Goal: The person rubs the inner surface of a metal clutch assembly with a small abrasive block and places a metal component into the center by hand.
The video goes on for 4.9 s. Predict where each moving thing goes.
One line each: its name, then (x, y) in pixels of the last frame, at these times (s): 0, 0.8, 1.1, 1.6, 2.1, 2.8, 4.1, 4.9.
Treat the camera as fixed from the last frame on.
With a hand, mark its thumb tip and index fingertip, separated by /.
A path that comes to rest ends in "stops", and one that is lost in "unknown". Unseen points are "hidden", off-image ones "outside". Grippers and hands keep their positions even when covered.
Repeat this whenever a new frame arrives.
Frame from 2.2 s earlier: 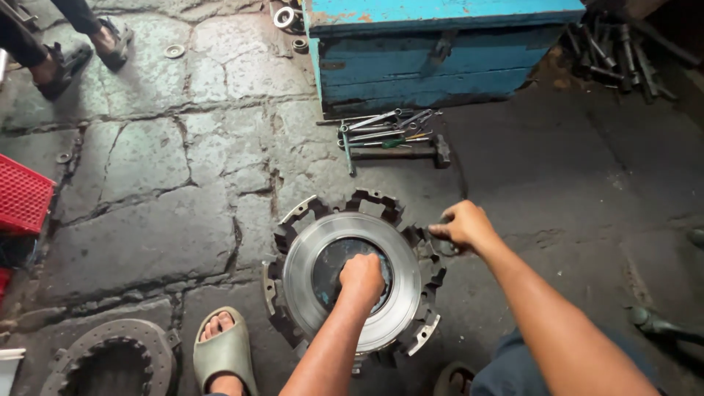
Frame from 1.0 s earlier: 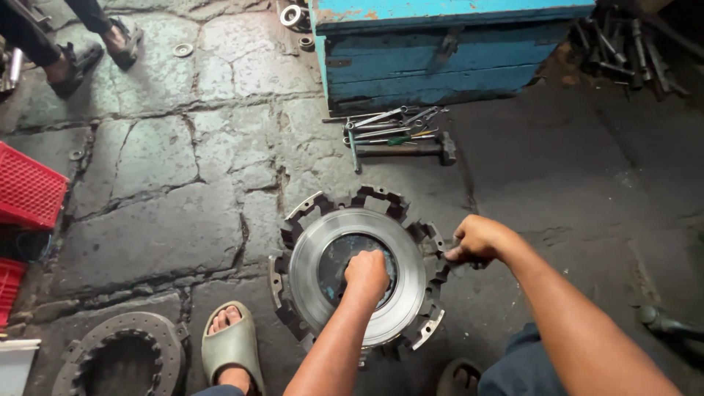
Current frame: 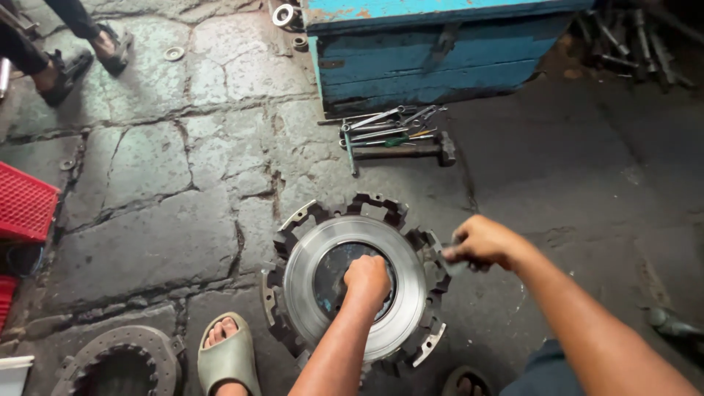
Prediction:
small gray abrasive block: (455, 261) (451, 255) (446, 253) (446, 251) (443, 235) (449, 257) (448, 245) (451, 248)
left hand: (376, 279)/(376, 275) (376, 285)/(376, 280) (374, 283)/(375, 281) (373, 282)/(374, 279) (374, 284)/(373, 279) (374, 282)/(373, 274) (377, 264)/(360, 268) (380, 251)/(374, 290)
right hand: (441, 250)/(454, 255) (433, 243)/(444, 244) (432, 244)/(448, 247) (430, 239)/(442, 239) (429, 232)/(444, 236) (433, 251)/(454, 255) (432, 240)/(451, 237) (433, 248)/(455, 247)

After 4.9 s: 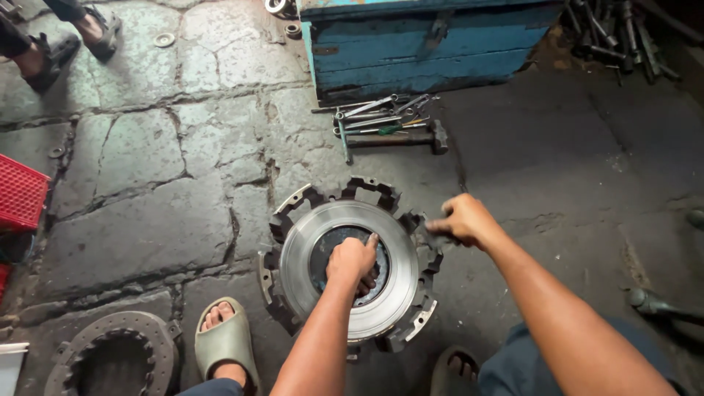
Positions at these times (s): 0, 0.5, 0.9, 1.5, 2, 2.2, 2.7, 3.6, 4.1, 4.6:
small gray abrasive block: (444, 231) (451, 251) (446, 242) (446, 247) (443, 246) (442, 245) (443, 248) (445, 241) (442, 248) (438, 248)
left hand: (375, 233)/(369, 271) (377, 242)/(371, 278) (376, 252)/(364, 273) (376, 252)/(371, 285) (370, 244)/(363, 259) (369, 243)/(364, 258) (367, 244)/(361, 262) (375, 242)/(365, 259) (379, 252)/(363, 265) (384, 283)/(365, 274)
right hand: (427, 231)/(449, 231) (431, 247)/(456, 248) (430, 242)/(447, 238) (427, 243)/(445, 237) (428, 245)/(447, 237) (427, 244)/(447, 230) (423, 243)/(436, 232) (428, 239)/(445, 227) (430, 246)/(450, 244) (431, 247)/(447, 242)

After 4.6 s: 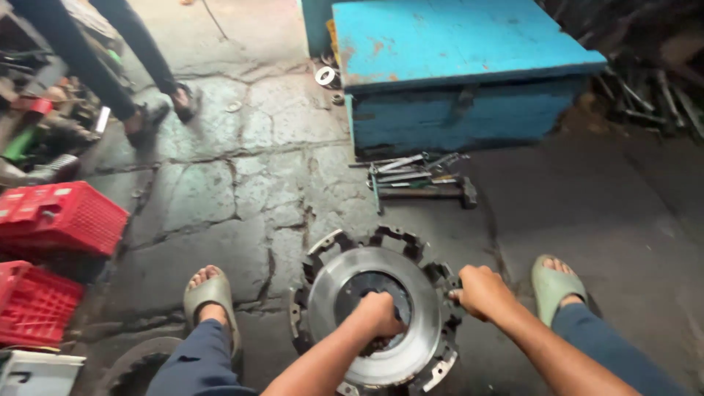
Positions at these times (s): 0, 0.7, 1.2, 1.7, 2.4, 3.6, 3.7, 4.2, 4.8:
small gray abrasive block: (459, 295) (476, 285) (469, 293) (466, 291) (465, 285) (475, 272) (477, 269) (473, 276) (484, 278)
left hand: (404, 327)/(386, 316) (408, 302)/(391, 322) stops
right hand: (451, 293)/(468, 290) (462, 285)/(468, 288) (461, 284)/(465, 284) (457, 277)/(462, 278) (455, 273)/(460, 276) (465, 266)/(468, 266) (463, 274)/(467, 273) (458, 275)/(470, 271) (467, 279)/(475, 281)

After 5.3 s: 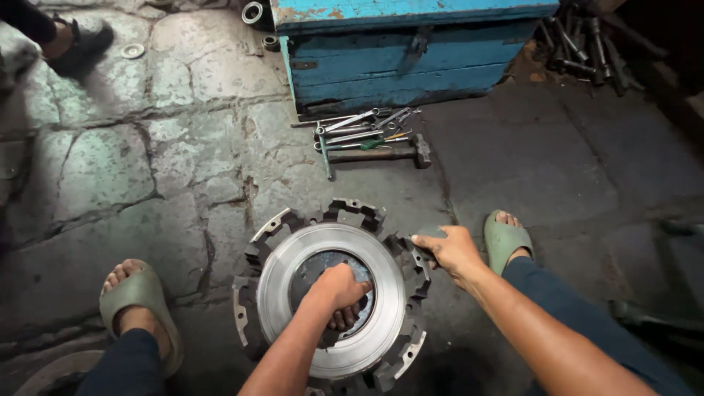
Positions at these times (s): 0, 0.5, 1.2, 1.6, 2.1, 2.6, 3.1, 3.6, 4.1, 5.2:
small gray abrasive block: (428, 249) (433, 251) (431, 249) (429, 249) (427, 251) (429, 254) (437, 257) (438, 256) (432, 246) (441, 261)
left hand: (370, 283)/(350, 298) (371, 279)/(355, 307) (375, 277)/(355, 310) (379, 278)/(356, 311) (378, 278)/(355, 310) (377, 276)/(355, 310) (375, 277)/(353, 306) (376, 278)/(355, 310) (376, 278)/(354, 308) (379, 282)/(356, 314)
right hand: (414, 241)/(423, 239) (419, 246)/(425, 246) (417, 243)/(422, 244) (416, 243)/(425, 242) (415, 242)/(428, 236) (417, 248)/(423, 249) (419, 257)/(434, 254) (420, 257)/(431, 261) (419, 252)/(431, 253) (425, 259)/(447, 256)

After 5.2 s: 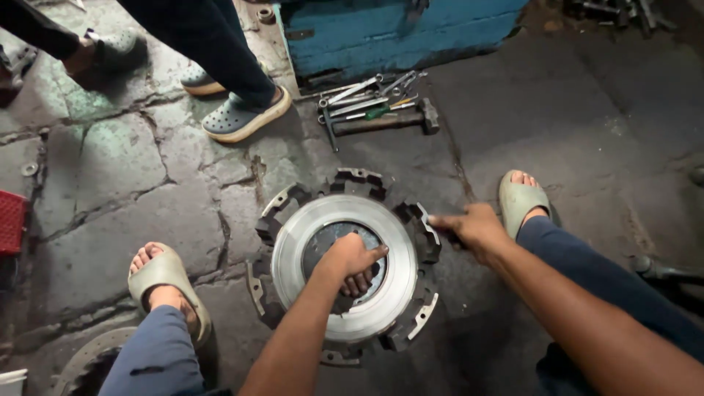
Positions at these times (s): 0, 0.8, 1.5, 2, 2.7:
left hand: (386, 246)/(365, 278) (388, 245)/(367, 279) (385, 240)/(365, 274) (388, 245)/(365, 266) (391, 241)/(370, 265)
right hand: (432, 221)/(455, 217) (433, 221)/(456, 220) (429, 225)/(451, 225) (429, 226)/(446, 228) (431, 220)/(444, 227)

